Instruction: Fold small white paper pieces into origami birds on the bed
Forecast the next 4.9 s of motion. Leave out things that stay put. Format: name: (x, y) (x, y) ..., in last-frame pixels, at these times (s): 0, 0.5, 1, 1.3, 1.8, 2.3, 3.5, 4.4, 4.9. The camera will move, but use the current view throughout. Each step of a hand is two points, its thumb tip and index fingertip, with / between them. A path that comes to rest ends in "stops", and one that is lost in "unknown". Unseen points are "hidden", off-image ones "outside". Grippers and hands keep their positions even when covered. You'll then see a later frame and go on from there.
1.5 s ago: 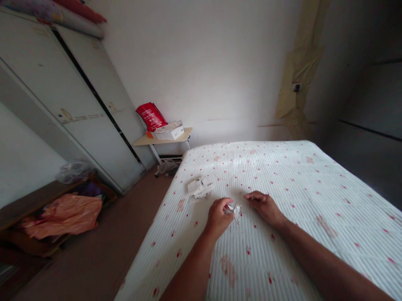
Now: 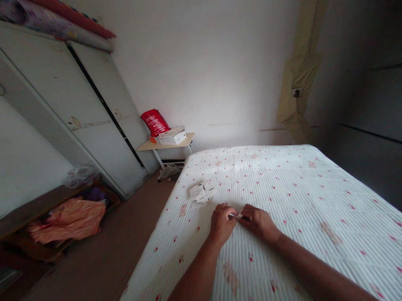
left hand: (233, 218)/(237, 216) (231, 219)/(236, 210) (233, 220)/(235, 206) (233, 220)/(235, 205) (228, 218)/(232, 203) (222, 214)/(226, 199) stops
right hand: (242, 219)/(243, 223) (250, 212)/(247, 211) (248, 216)/(240, 219) (247, 218)/(243, 223) (251, 214)/(246, 214) (243, 218)/(242, 217) stops

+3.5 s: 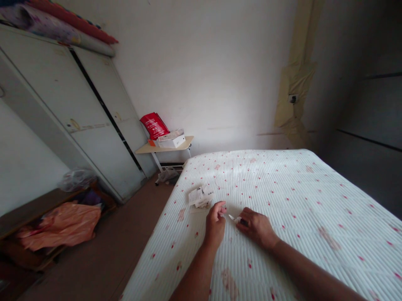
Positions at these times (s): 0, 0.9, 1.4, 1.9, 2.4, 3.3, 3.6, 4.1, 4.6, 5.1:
left hand: (220, 219)/(225, 204) (220, 219)/(225, 204) (221, 219)/(225, 204) (220, 220)/(225, 205) (221, 220)/(225, 205) (231, 222)/(235, 215) (234, 220)/(238, 219) (235, 221)/(239, 220) (228, 224)/(234, 210) (229, 217)/(234, 219)
right hand: (240, 222)/(241, 225) (239, 223)/(240, 225) (240, 223)/(239, 224) (240, 222)/(239, 224) (244, 223)/(240, 222) (244, 217)/(241, 214) (242, 213)/(240, 219) (241, 215)/(241, 220) (244, 220)/(242, 215) (240, 218)/(239, 221)

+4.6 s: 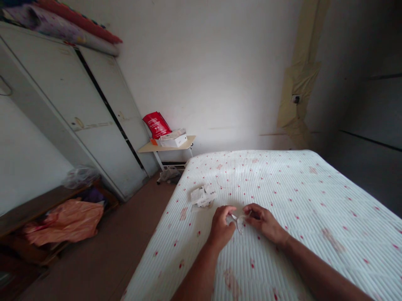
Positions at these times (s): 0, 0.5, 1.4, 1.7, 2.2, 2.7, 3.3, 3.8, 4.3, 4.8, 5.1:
left hand: (231, 223)/(236, 210) (232, 217)/(236, 218) (230, 218)/(235, 221) (232, 220)/(238, 221) (235, 221)/(238, 224) (235, 220)/(238, 225) (235, 221)/(237, 226) (234, 222)/(236, 226) (233, 225)/(237, 219) (232, 224)/(236, 220) (233, 221)/(236, 222)
right hand: (246, 219)/(244, 215) (243, 218)/(241, 220) (245, 218)/(244, 223) (245, 219)/(244, 222) stops

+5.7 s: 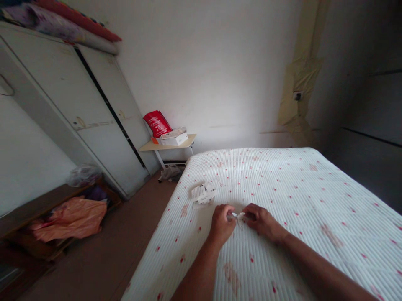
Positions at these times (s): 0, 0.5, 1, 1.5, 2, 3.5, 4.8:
left hand: (230, 219)/(234, 211) (232, 215)/(238, 214) (232, 211)/(240, 210) (230, 214)/(234, 206) (237, 220)/(241, 220) (236, 220)/(238, 221) (224, 217)/(232, 216)
right hand: (249, 220)/(244, 218) (255, 205)/(254, 203) (253, 211)/(250, 211) (248, 217)/(246, 224) (249, 217)/(244, 224) (250, 220)/(243, 217) (258, 213)/(252, 216)

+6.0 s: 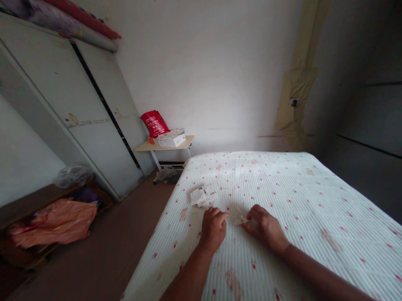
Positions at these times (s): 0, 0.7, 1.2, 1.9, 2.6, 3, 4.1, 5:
small folded white paper piece: (242, 219) (242, 218) (241, 214) (306, 180) (303, 177) (305, 177) (305, 177) (272, 196)
left hand: (222, 219)/(230, 217) (222, 219)/(230, 218) (222, 219)/(230, 217) (223, 219)/(230, 218) (223, 219)/(230, 219) (222, 219)/(229, 218) (224, 220)/(231, 219) (250, 203)/(253, 198)
right hand: (246, 222)/(249, 222) (241, 219)/(245, 220) (244, 215)/(246, 220) (311, 178)/(314, 184) (305, 178)/(307, 182) (307, 179)/(312, 181) (305, 178)/(309, 179) (273, 194)/(277, 200)

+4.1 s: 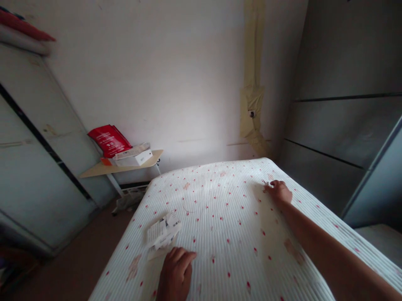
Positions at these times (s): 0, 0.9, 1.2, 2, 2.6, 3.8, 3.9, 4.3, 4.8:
small folded white paper piece: (267, 184) (240, 213) (234, 224) (232, 225) (231, 226) (255, 185) (259, 182) (263, 179) (262, 179)
left hand: (188, 261)/(197, 257) (217, 229)/(220, 222) (231, 221)/(233, 217) (228, 222)/(231, 221) (227, 224)/(230, 226) (225, 218)/(225, 212) (226, 219)/(226, 214) (226, 222)/(228, 216) (227, 222)/(229, 217)
right hand: (267, 185)/(271, 185) (241, 210)/(244, 216) (233, 221)/(235, 225) (232, 222)/(234, 223) (233, 222)/(234, 225) (256, 184)/(257, 189) (261, 180)/(261, 185) (264, 179)/(265, 182) (264, 182)/(266, 183)

